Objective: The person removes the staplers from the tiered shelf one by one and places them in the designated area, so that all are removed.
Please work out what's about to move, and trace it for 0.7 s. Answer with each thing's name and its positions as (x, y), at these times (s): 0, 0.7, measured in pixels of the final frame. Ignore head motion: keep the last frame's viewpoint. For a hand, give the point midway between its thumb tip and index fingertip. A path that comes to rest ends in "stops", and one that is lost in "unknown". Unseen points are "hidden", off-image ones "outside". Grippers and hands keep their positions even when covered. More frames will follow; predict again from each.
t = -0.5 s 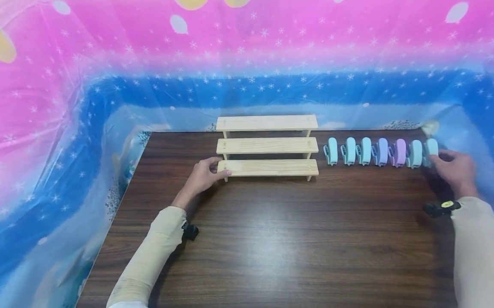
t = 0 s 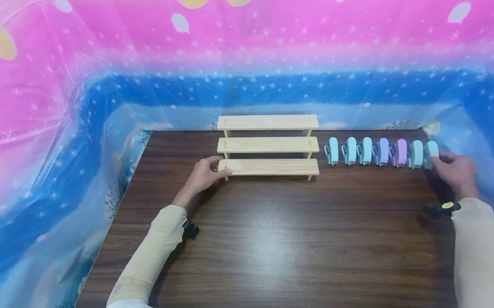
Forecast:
right hand: (420, 156) (428, 142)

